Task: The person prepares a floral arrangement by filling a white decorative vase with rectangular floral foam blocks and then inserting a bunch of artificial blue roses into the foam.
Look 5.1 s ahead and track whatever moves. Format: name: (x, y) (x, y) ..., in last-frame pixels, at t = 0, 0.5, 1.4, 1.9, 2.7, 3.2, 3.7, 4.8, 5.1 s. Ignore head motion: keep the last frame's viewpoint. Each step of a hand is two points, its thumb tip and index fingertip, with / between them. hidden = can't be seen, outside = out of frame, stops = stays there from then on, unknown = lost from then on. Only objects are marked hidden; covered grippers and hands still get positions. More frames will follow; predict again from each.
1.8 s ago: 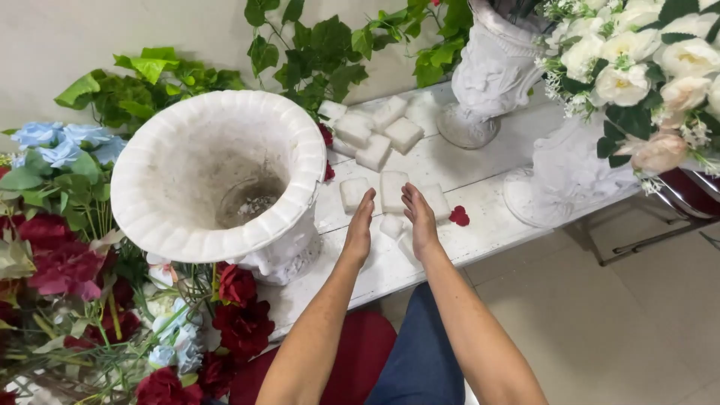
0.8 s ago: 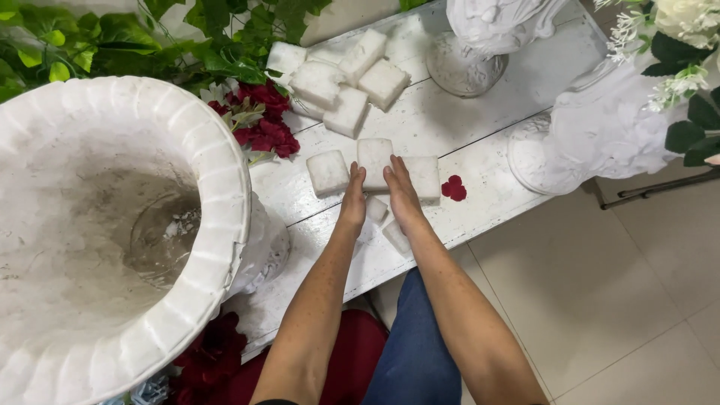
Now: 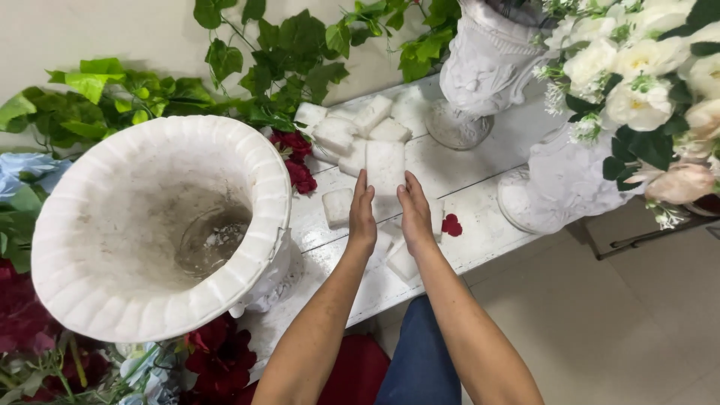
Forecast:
large white foam block: (385, 169) (383, 138) (189, 151) (179, 212) (197, 230) (214, 231) (214, 232) (203, 233) (203, 233)
left hand: (370, 185)/(363, 170) (364, 186)/(348, 146) (105, 226)/(100, 188) (142, 258)/(114, 185) (183, 262)/(166, 233) (192, 249)/(193, 230) (185, 249)/(190, 232) (239, 185)/(227, 131) (342, 169)/(327, 116)
right hand: (401, 185)/(408, 174) (408, 168)/(413, 149) (206, 192)/(218, 169) (188, 260)/(134, 179) (197, 275)/(186, 245) (200, 255)/(203, 238) (182, 263)/(201, 242) (260, 193)/(251, 146) (345, 170)/(339, 132)

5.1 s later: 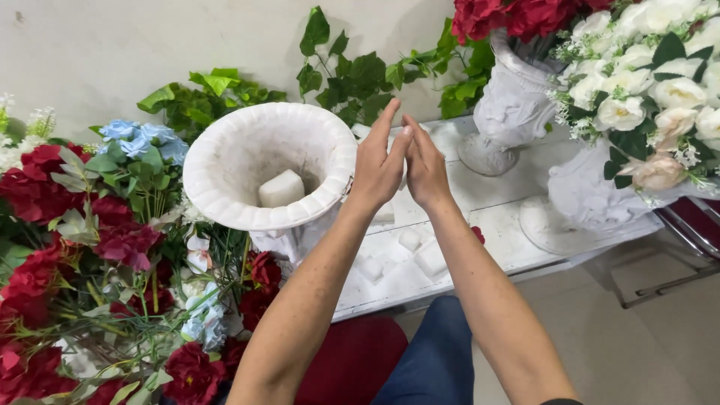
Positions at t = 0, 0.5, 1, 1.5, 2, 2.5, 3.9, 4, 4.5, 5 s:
small white foam block: (384, 214) (384, 214) (384, 214) (378, 208) (383, 197) (403, 162) (275, 138) (276, 142) (289, 144) (292, 154)
left hand: (408, 128)/(399, 100) (385, 170)/(379, 165) (373, 189)/(366, 191) (369, 195)/(361, 199) (374, 189)/(368, 189) (393, 163)/(383, 152) (249, 154)/(225, 107) (249, 159)/(234, 115) (278, 205)/(275, 186) (276, 204)/(280, 192)
right hand: (408, 134)/(403, 116) (422, 164)/(420, 158) (401, 188)/(403, 187) (390, 192)/(396, 195) (393, 186)/(400, 187) (416, 161)/(424, 153) (274, 159)/(282, 93) (272, 157)/(264, 117) (291, 161)/(289, 127) (296, 164)/(290, 135)

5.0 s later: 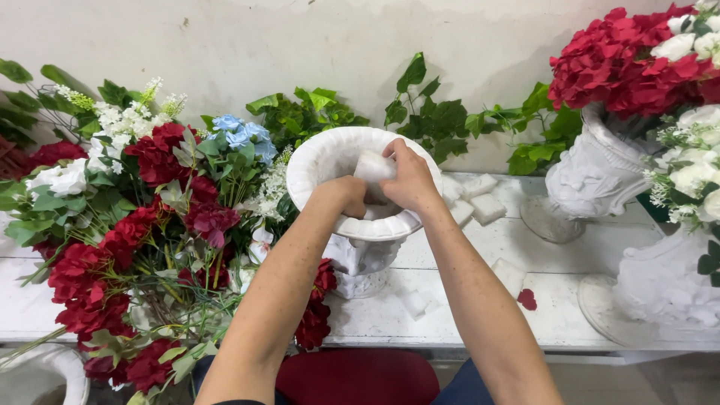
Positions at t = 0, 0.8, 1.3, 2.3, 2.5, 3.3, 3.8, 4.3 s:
small white foam block: (376, 174) (368, 194) (367, 208) (359, 205) stops
left hand: (355, 216)/(358, 205) (342, 209)/(351, 196) (353, 214)/(353, 206) (436, 158)/(435, 144) (482, 170)/(477, 154) (504, 243)/(495, 248) (500, 261)/(491, 266) (506, 262)/(498, 266)
right hand: (385, 184)/(386, 157) (387, 210)/(371, 180) (377, 212)/(370, 200) (440, 178)/(439, 156) (485, 188)/(481, 171) (551, 264)/(547, 267) (538, 281)/(535, 284) (536, 278)/(530, 281)

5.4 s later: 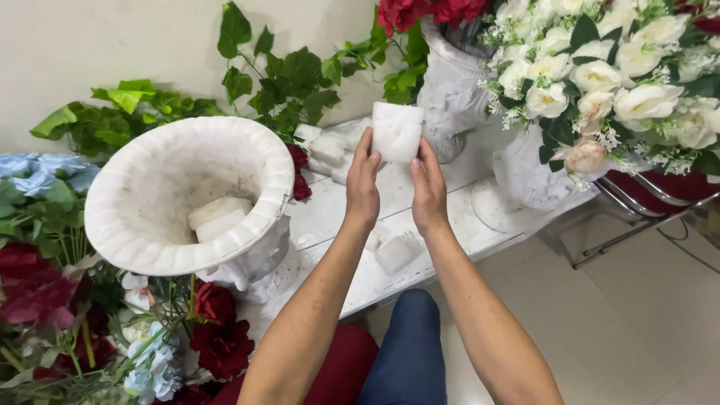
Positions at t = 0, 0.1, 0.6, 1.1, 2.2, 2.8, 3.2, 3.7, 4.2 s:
small white foam block: (216, 210) (216, 210) (216, 210) (216, 210) (216, 210) (223, 207) (232, 205) (237, 203) hidden
dented white foam block: (396, 133) (389, 120) (272, 88) (188, 125) (197, 174) (199, 160) (199, 167) (198, 168) (198, 160)
left hand: (376, 152)/(369, 128) (365, 144)/(358, 115) (236, 133)/(228, 91) (130, 153)/(141, 131) (177, 196)/(158, 172) (200, 207)/(187, 203) (207, 212)/(204, 211) (220, 205)/(211, 209) (223, 203)/(210, 192)
right hand: (415, 157)/(420, 135) (410, 150)/(415, 124) (300, 129)/(302, 89) (207, 143)/(221, 124) (210, 184)/(200, 164) (213, 173)/(215, 153) (212, 177)/(210, 159) (207, 182)/(213, 161) (213, 173)/(214, 155)

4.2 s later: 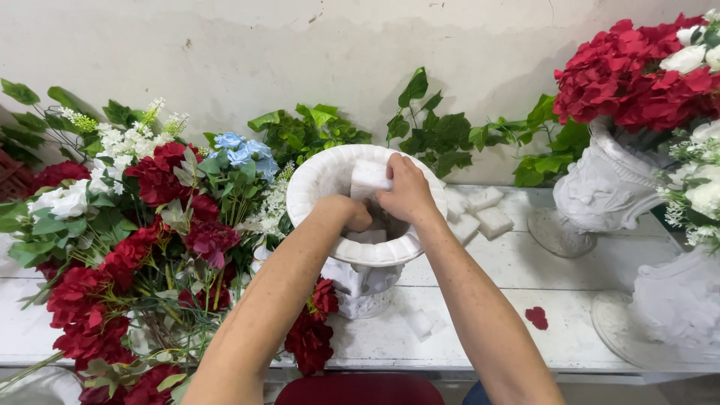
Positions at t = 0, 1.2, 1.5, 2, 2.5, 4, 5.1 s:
dented white foam block: (370, 180) (369, 177) (369, 179) (369, 178) (373, 176) (383, 188) (381, 196)
left hand: (373, 220)/(359, 207) (376, 228)/(376, 222) (376, 232)/(380, 219) (380, 230)/(367, 222) (362, 214)/(358, 213) (391, 226)/(366, 193) (377, 233)/(366, 189)
right hand: (382, 193)/(390, 180) (382, 192)/(381, 168) (382, 192)/(378, 169) (382, 192)/(376, 170) (387, 188)/(379, 166) (373, 192)/(395, 178) (380, 203)/(397, 205)

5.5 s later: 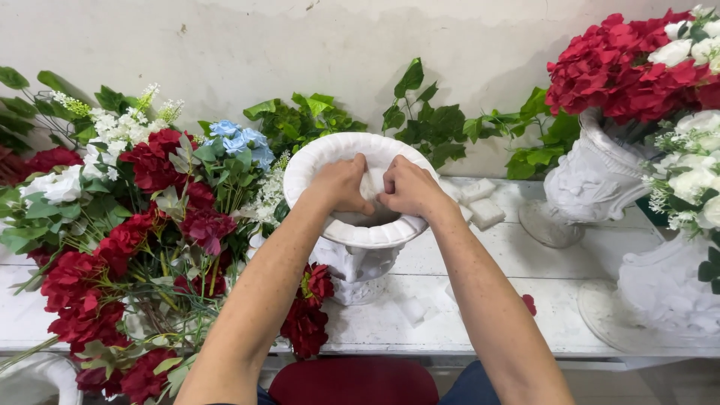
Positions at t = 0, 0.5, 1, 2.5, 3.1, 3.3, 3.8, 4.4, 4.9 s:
dented white foam block: (372, 185) (375, 188) (373, 191) (367, 198) (365, 201) stops
left hand: (376, 217)/(362, 175) (376, 215)/(350, 180) (372, 214)/(353, 177) (347, 213)/(343, 195) (348, 219)/(345, 202) stops
right hand: (380, 198)/(391, 199) (373, 212)/(376, 178) (367, 213)/(375, 185) (369, 208)/(380, 189) (383, 211)/(381, 199) (385, 211)/(381, 204) (385, 210)/(380, 206) (380, 213)/(381, 213) (378, 212)/(383, 213)

